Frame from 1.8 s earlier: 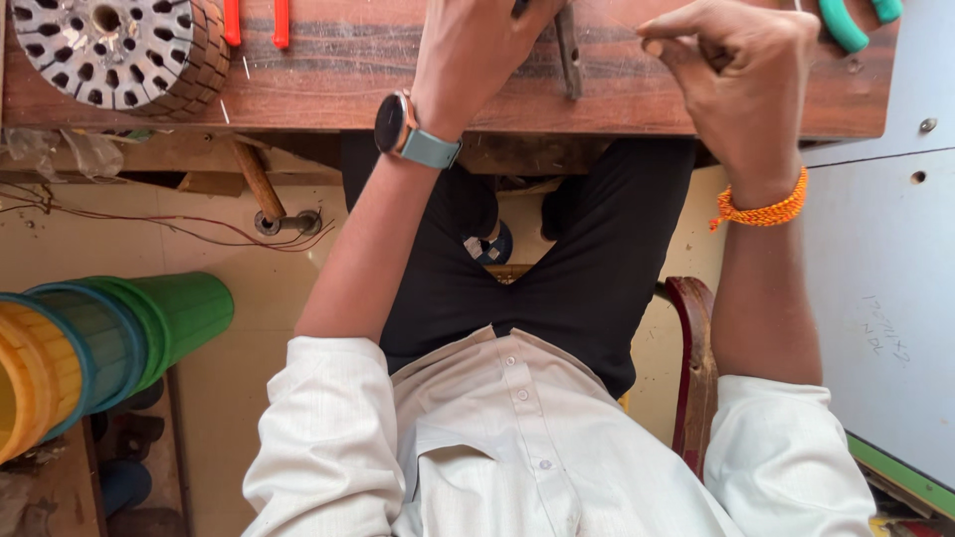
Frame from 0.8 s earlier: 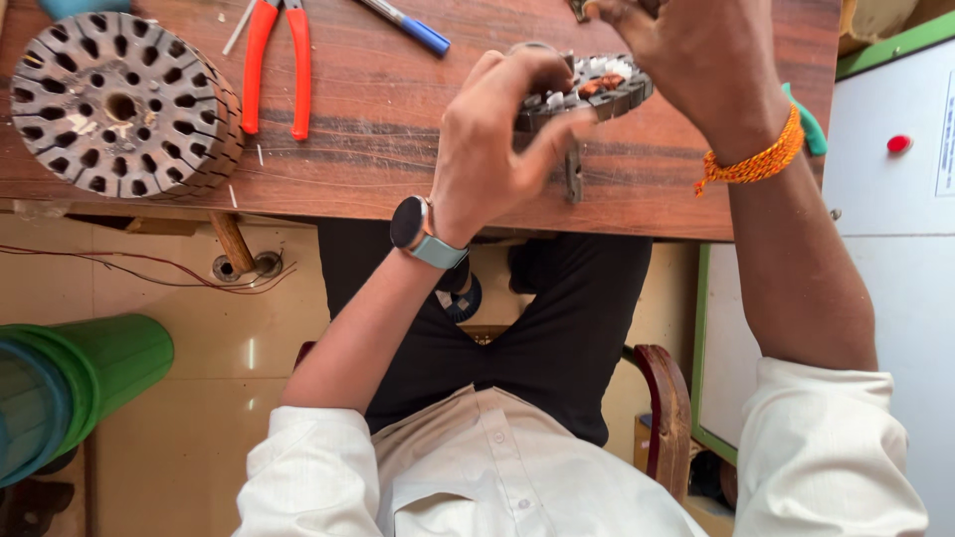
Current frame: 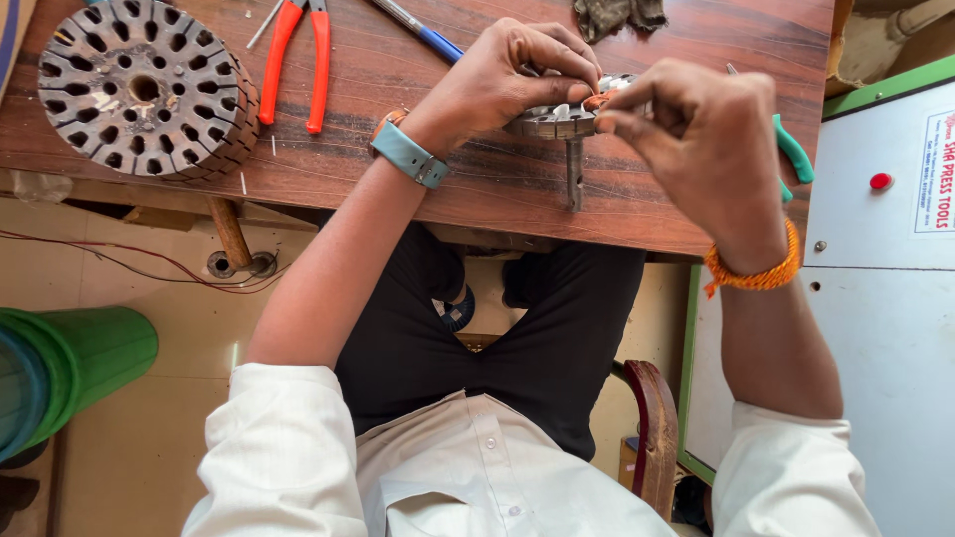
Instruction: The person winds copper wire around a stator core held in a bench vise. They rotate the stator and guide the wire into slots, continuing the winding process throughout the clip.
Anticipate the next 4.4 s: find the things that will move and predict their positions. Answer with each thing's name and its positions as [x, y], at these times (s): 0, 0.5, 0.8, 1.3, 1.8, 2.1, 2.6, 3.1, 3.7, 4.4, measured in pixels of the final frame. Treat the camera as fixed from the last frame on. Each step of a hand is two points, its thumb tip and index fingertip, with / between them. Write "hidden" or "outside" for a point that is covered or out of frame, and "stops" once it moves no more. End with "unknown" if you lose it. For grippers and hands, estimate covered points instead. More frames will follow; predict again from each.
stator core with shaft and copper winding: [575, 116] [584, 109] [595, 106] [597, 109] [597, 111] [596, 111] [597, 112] [595, 112] [601, 113] [604, 114]
thin copper wire: [600, 98] [595, 114] [600, 133] [645, 120] [637, 94] [639, 108] [630, 79] [617, 74] [633, 91] [637, 96]
left hand: [587, 99]/[602, 84] [585, 98]/[598, 76] [608, 163]/[599, 68] [571, 139]/[580, 86] [566, 144]/[584, 97] [571, 143]/[585, 97] [573, 143]/[584, 98] [569, 145]/[581, 98] [612, 147]/[583, 98] [602, 135]/[586, 91]
right hand: [602, 107]/[613, 100] [598, 136]/[608, 131] [584, 178]/[614, 182] [678, 128]/[689, 135] [656, 85]/[667, 87] [655, 109]/[670, 100] [658, 61]/[664, 62] [643, 49]/[643, 49] [660, 81]/[667, 78] [657, 90]/[674, 83]

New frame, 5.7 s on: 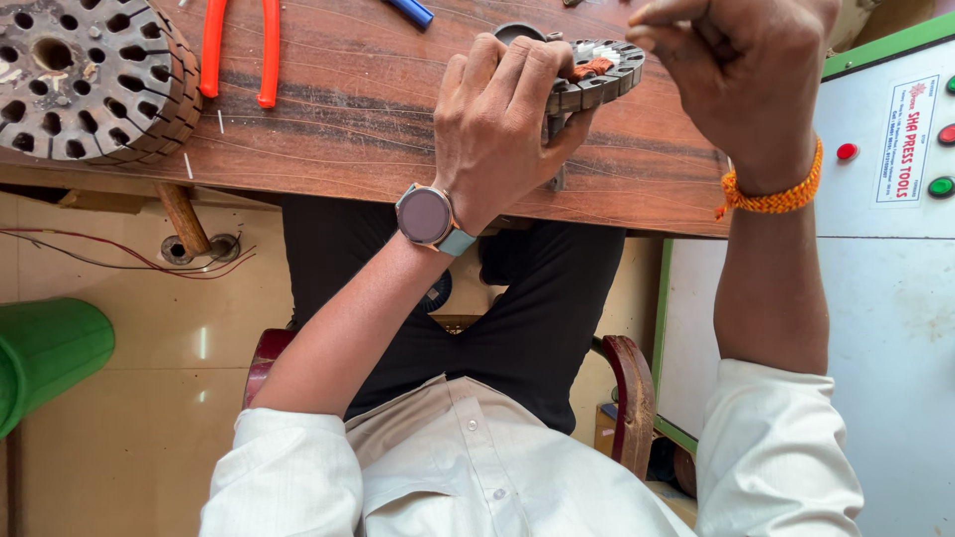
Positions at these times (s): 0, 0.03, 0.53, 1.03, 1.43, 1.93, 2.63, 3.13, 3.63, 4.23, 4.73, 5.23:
stator core with shaft and copper winding: [588, 78] [588, 77] [575, 75] [563, 80] [563, 76] [566, 70] [577, 78] [580, 87] [570, 95] [565, 82] stops
thin copper wire: [615, 48] [615, 44] [557, 25] [581, 28] [575, 79] [574, 136] [618, 75] [604, 55] [584, 34] [579, 93] [591, 126] [613, 67]
left hand: [583, 99]/[564, 56] [584, 100]/[564, 56] [588, 88]/[553, 35] [579, 40]/[581, 36] [562, 53]/[575, 38] [583, 101]/[570, 45] [547, 108]/[562, 51] [539, 106]/[559, 57] [603, 51]/[591, 22] [568, 68]/[580, 48] [564, 108]/[573, 40] [549, 108]/[556, 58]
right hand: [650, 15]/[658, 20] [654, 10]/[661, 16] outside unknown

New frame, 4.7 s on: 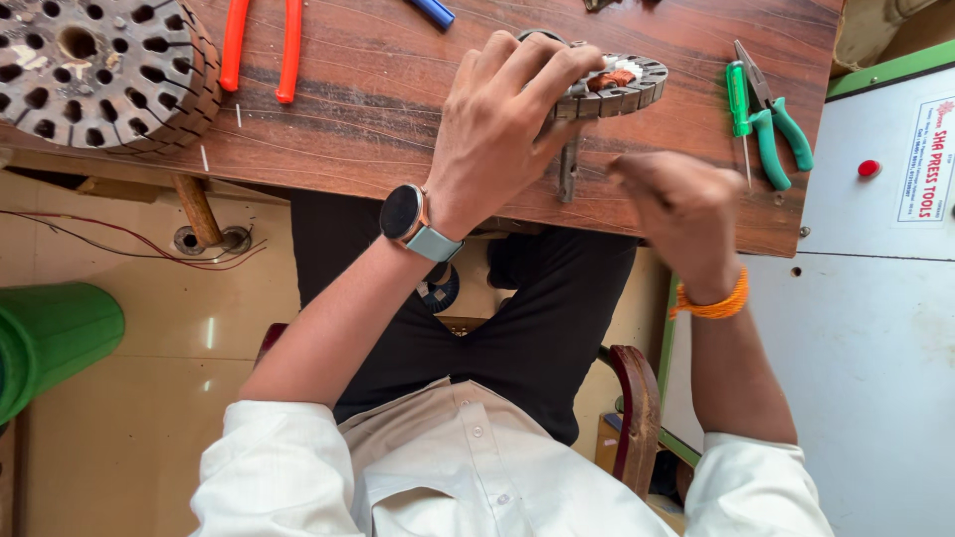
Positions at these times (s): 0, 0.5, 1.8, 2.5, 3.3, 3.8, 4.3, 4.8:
stator core with shaft and copper winding: [600, 90] [593, 87] [586, 94] [590, 83] [603, 86] [581, 89] [561, 89] [529, 100]
thin copper wire: [609, 134] [635, 76] [617, 32] [604, 96] [650, 118] [624, 67] [560, 44] [558, 62]
left hand: [583, 115]/[596, 47] [568, 115]/[577, 65] [626, 55]/[628, 52] [593, 75]/[606, 52] [592, 109]/[597, 55] [558, 119]/[571, 67] [551, 72]/[550, 30] [546, 59]/[558, 47]
right hand: [621, 171]/[615, 167] [663, 66]/[668, 72] outside [607, 121]/[619, 116] [682, 146]/[679, 147] [650, 54]/[649, 54] [565, 22]/[586, 10] [581, 67]/[590, 52]

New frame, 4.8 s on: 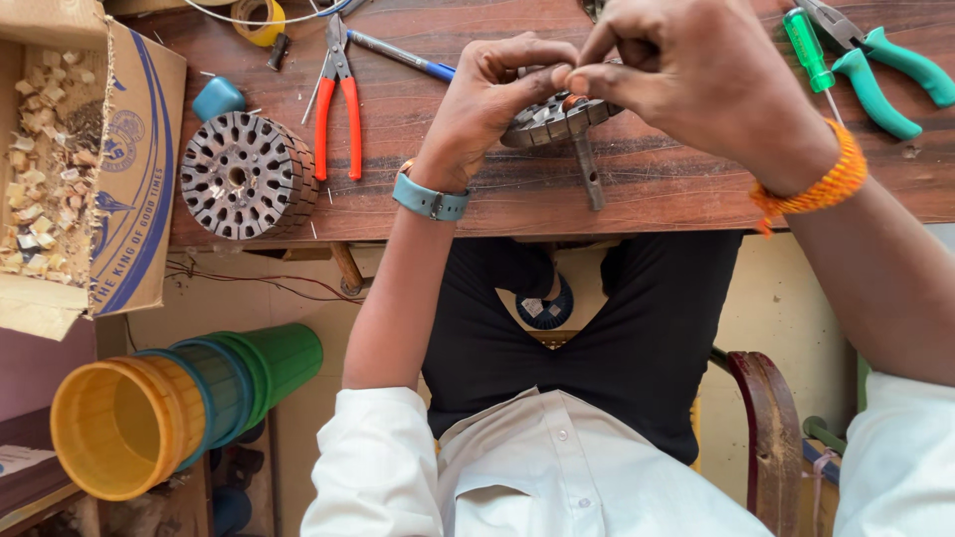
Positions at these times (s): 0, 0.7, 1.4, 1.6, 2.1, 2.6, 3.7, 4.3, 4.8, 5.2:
stator core with shaft and copper winding: [561, 119] [592, 93] [604, 92] [613, 86] [610, 87] [616, 86] [610, 85] [607, 89] [613, 80] [625, 77]
thin copper wire: [573, 81] [596, 100] [627, 138] [667, 116] [637, 59] [640, 54] [619, 20] [618, 67] [623, 103] [652, 126]
left hand: [566, 79]/[579, 64] [585, 75]/[595, 58] [618, 159]/[594, 71] [614, 113]/[596, 63] [603, 113]/[582, 70] [613, 115]/[584, 69] [620, 30]/[611, 1] [609, 67]/[626, 47] [604, 59]/[625, 48] [625, 112]/[606, 59]
right hand: [585, 82]/[595, 65] [605, 126]/[613, 120] [638, 188]/[634, 182] [699, 137]/[703, 139] [668, 33]/[670, 38] [667, 29]/[683, 34] outside [623, 83]/[641, 69] [638, 165]/[632, 165] [684, 160]/[663, 164]

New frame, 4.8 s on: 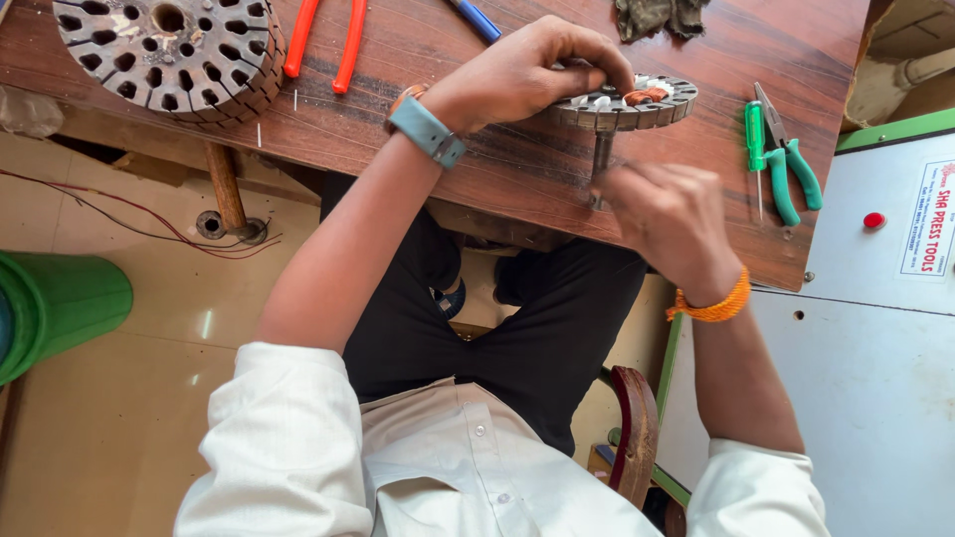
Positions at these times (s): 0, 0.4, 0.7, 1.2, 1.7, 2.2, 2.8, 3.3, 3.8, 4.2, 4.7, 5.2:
stator core with shaft and copper winding: [619, 104] [631, 106] [618, 113] [628, 117] [618, 117] [596, 113] [616, 105] [624, 115] [631, 114] [622, 115] [605, 113] [614, 109]
thin copper wire: [621, 128] [629, 159] [659, 125] [656, 88] [634, 61] [626, 100] [606, 154] [666, 124] [647, 71] [642, 58] [637, 88] [631, 110]
left hand: [622, 82]/[638, 80] [615, 137]/[627, 82] [597, 130]/[616, 84] [587, 134]/[615, 95] [654, 76]/[618, 43] [609, 100]/[622, 90] [623, 129]/[638, 76] [603, 135]/[620, 84] [605, 145]/[617, 95] [648, 76]/[621, 41] [614, 77]/[626, 69] [617, 90]/[631, 77]
right hand: [611, 189]/[609, 187] [644, 197]/[629, 195] [681, 139]/[686, 145] [684, 66]/[688, 70] [655, 27]/[665, 34] [636, 114]/[652, 104] [602, 200]/[595, 193] [694, 134]/[706, 142] [656, 46]/[666, 41] [656, 30]/[662, 27] [652, 86]/[667, 85] [644, 142]/[652, 132]

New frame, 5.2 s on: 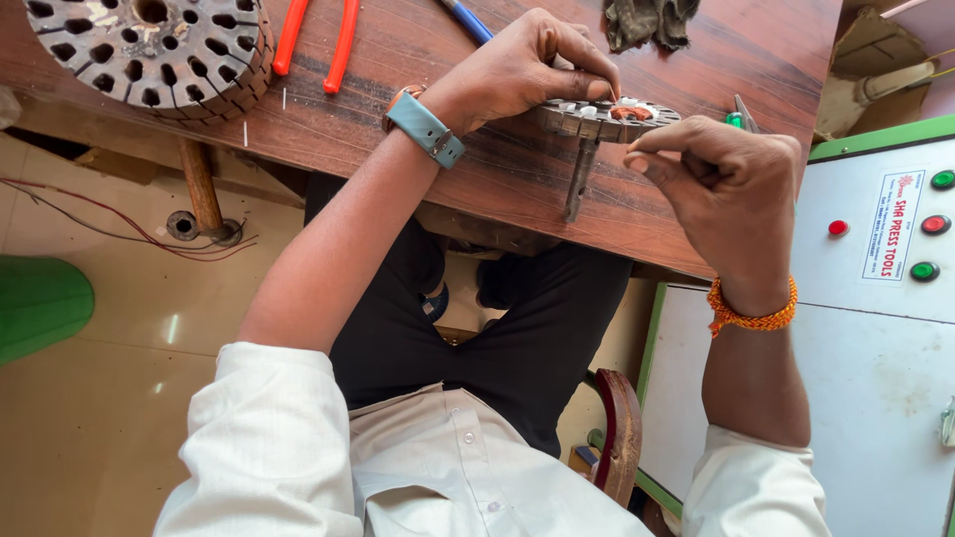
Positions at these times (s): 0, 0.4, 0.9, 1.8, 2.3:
thin copper wire: [621, 119] [607, 138] [610, 173] [625, 84] [623, 64]
left hand: [607, 99]/[619, 87] [603, 91]/[614, 89] [596, 146]/[620, 78] [587, 142]/[608, 105] [644, 84]/[635, 53]
right hand: [634, 151]/[642, 142] [604, 182]/[595, 176] [614, 223]/[605, 211] [639, 62]/[638, 59] [633, 41]/[643, 37]

